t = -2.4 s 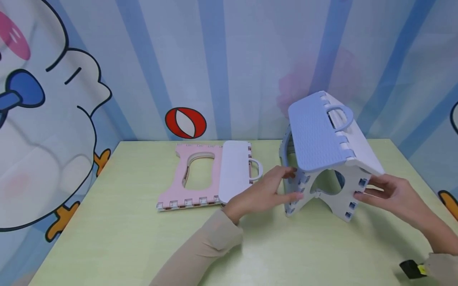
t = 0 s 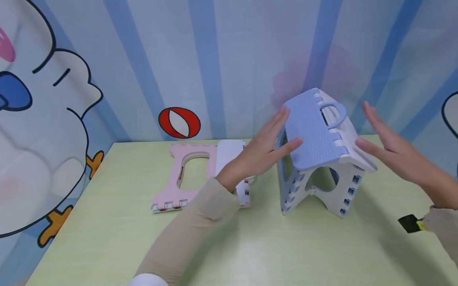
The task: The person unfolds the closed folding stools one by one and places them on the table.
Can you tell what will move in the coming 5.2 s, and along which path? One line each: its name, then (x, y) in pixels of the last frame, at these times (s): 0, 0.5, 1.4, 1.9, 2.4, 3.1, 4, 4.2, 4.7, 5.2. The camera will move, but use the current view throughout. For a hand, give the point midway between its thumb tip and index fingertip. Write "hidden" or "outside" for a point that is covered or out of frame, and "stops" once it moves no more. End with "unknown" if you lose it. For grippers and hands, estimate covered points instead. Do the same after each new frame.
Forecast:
left hand: (289, 125) (304, 120) (315, 123) stops
right hand: (349, 125) (342, 120) (332, 122) stops

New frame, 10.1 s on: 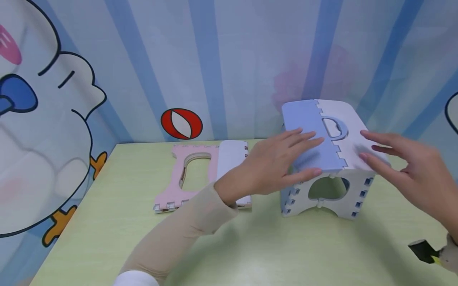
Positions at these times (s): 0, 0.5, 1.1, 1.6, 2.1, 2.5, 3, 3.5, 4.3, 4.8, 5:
left hand: (313, 155) (300, 171) (273, 194) (246, 201) (220, 197) (202, 192) (188, 187) (183, 193) (184, 198) unknown
right hand: (350, 146) (345, 166) (312, 197) (279, 206) (258, 205) (245, 188) (250, 172) (252, 167) stops

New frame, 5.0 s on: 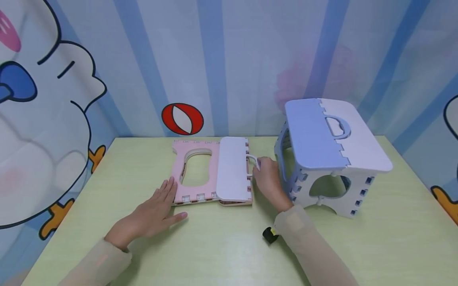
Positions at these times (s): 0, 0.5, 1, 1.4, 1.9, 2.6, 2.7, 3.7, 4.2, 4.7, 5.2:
pink and white folding stool: (210, 171) (210, 170) (209, 167) (208, 165) (206, 162) (205, 156) (204, 155) (200, 150) (198, 149) (195, 148) (191, 147)
right hand: (252, 165) (252, 161) (250, 154) (246, 148) (242, 141) (236, 130) (235, 129) (222, 122) (218, 117) (208, 115) (200, 113)

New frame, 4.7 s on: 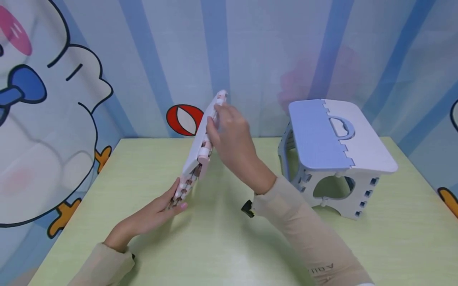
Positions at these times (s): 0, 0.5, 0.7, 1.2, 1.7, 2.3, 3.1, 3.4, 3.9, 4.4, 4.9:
pink and white folding stool: (200, 149) (195, 147) (193, 147) (189, 146) (186, 146) (182, 146) (176, 146) (174, 146) (171, 146) (169, 146) (167, 146)
right hand: (212, 116) (204, 114) (200, 113) (196, 119) (193, 119) (184, 115) (172, 106) (169, 108) (164, 109) (162, 110) (159, 110)

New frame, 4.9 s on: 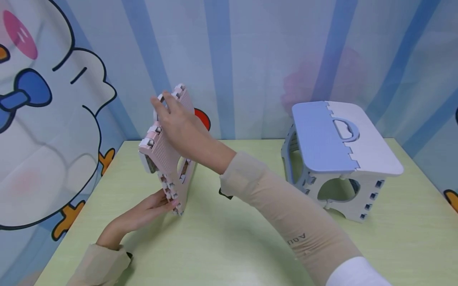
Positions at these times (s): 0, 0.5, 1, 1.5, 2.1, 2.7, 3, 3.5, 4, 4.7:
left hand: (180, 184) (175, 181) (173, 180) stops
right hand: (163, 112) (163, 113) (163, 113) (164, 112) (193, 133) (188, 170) (177, 184) (175, 184) (176, 185) (179, 184)

